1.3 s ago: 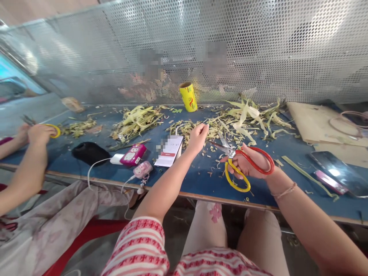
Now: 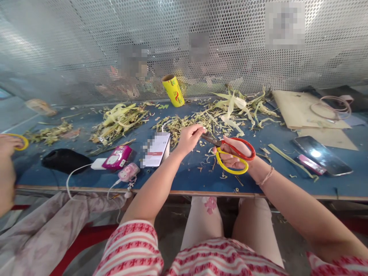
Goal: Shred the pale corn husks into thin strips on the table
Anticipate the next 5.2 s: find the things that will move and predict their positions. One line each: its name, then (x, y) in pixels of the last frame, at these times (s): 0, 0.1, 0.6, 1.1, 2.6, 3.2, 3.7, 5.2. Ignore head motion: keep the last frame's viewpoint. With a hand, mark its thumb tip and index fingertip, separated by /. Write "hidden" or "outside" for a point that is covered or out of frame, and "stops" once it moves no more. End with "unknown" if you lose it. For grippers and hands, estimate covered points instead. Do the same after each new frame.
scissors with red and yellow handles: (230, 152) (230, 151) (228, 152) (227, 152) (226, 152) (228, 150) (229, 150) (285, 139)
small corn husk scrap: (205, 130) (204, 128) (201, 125) (199, 125) (197, 124) (204, 128) (204, 128) hidden
left hand: (206, 127)/(205, 134) (205, 126)/(204, 133) (202, 123)/(201, 131) (199, 122)/(198, 130) (198, 123)/(192, 131) (205, 126)/(200, 134) (204, 126)/(199, 134) (213, 139)/(213, 136)
right hand: (222, 137)/(217, 150) (222, 137)/(217, 150) (223, 134)/(214, 152) (228, 131)/(212, 149) (224, 131)/(213, 152) (223, 133)/(215, 149) (221, 135)/(217, 150) (252, 206)/(254, 205)

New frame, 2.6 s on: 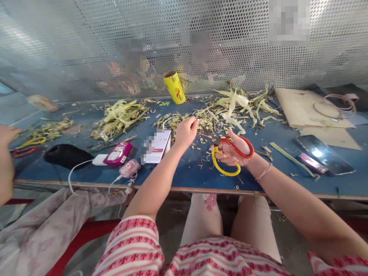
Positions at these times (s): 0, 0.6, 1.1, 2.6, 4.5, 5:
scissors with red and yellow handles: (228, 150) (230, 148) (230, 147) (287, 136) stops
small corn husk scrap: (198, 121) (205, 125) (205, 125) hidden hidden hidden
left hand: (199, 120)/(193, 128) (206, 123)/(201, 132) (205, 123)/(200, 131) (214, 136)/(214, 134) (139, 110)/(129, 108) (192, 146)/(192, 150)
right hand: (226, 129)/(214, 149) (225, 130)/(216, 147) (223, 132)/(218, 147) (252, 203)/(254, 203) (237, 133)/(242, 137) (250, 132)/(244, 132)

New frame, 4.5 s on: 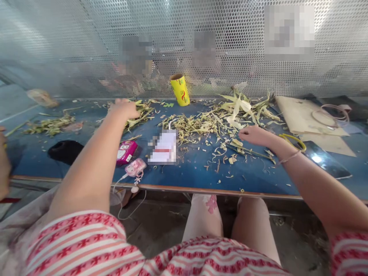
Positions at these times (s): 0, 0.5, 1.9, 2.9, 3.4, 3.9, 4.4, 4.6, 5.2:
broad pale corn husk: (235, 123) (235, 123) (236, 124) (249, 107) stops
left hand: (146, 110)/(136, 107) (198, 147)/(198, 151) (207, 119)/(209, 123) (216, 122)/(216, 125) (193, 115)/(196, 121) (187, 117)/(191, 120) (187, 117)/(190, 117) (203, 131)/(208, 126) (214, 130)/(216, 132)
right hand: (242, 136)/(246, 140) (254, 136)/(248, 136) (245, 135)/(246, 137) (256, 120)/(256, 118) (238, 142)/(240, 142) (241, 142)/(243, 143) (246, 135)/(242, 134) (245, 137)/(243, 135) (242, 136)/(242, 134)

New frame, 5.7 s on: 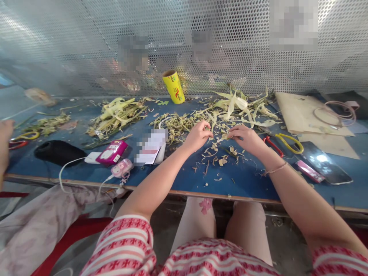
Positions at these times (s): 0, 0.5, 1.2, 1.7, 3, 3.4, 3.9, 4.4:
curved pale corn husk strip: (266, 123) (266, 123) (266, 123) (266, 123) hidden (275, 110) (268, 113) hidden
left hand: (210, 133)/(212, 137) (215, 134)/(216, 134) (212, 136)/(212, 126) (209, 133)/(208, 128) (213, 141)/(212, 141) (215, 143)/(213, 144) (206, 135)/(205, 133) (203, 135)/(201, 128)
right hand: (234, 136)/(227, 139) (234, 132)/(227, 134) (234, 133)/(226, 129) (233, 139)/(226, 143) unknown

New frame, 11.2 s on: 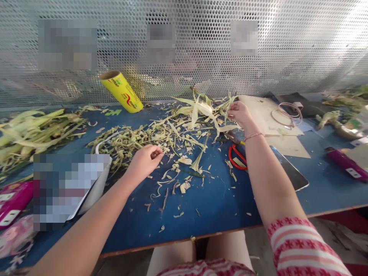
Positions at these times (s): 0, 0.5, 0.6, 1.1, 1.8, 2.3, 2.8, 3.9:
narrow pale green husk strip: (229, 104) (252, 96) (253, 96) (235, 111) (233, 99) hidden hidden hidden
short pale corn husk piece: hidden hidden hidden hidden (186, 161) (186, 161) (186, 161) (177, 159)
left hand: (163, 154)/(162, 156) (163, 155)/(162, 156) (163, 155)/(162, 156) (161, 154)/(162, 154) (151, 146)/(157, 140) (149, 148)/(157, 140) (150, 146)/(157, 142) (168, 153)/(173, 153)
right hand: (224, 109)/(229, 105) (248, 100)/(252, 91) (248, 99)/(251, 91) (235, 117)/(229, 117) (234, 106)/(226, 104) (201, 149)/(201, 145) (210, 136)/(210, 137) (176, 143)/(171, 148)

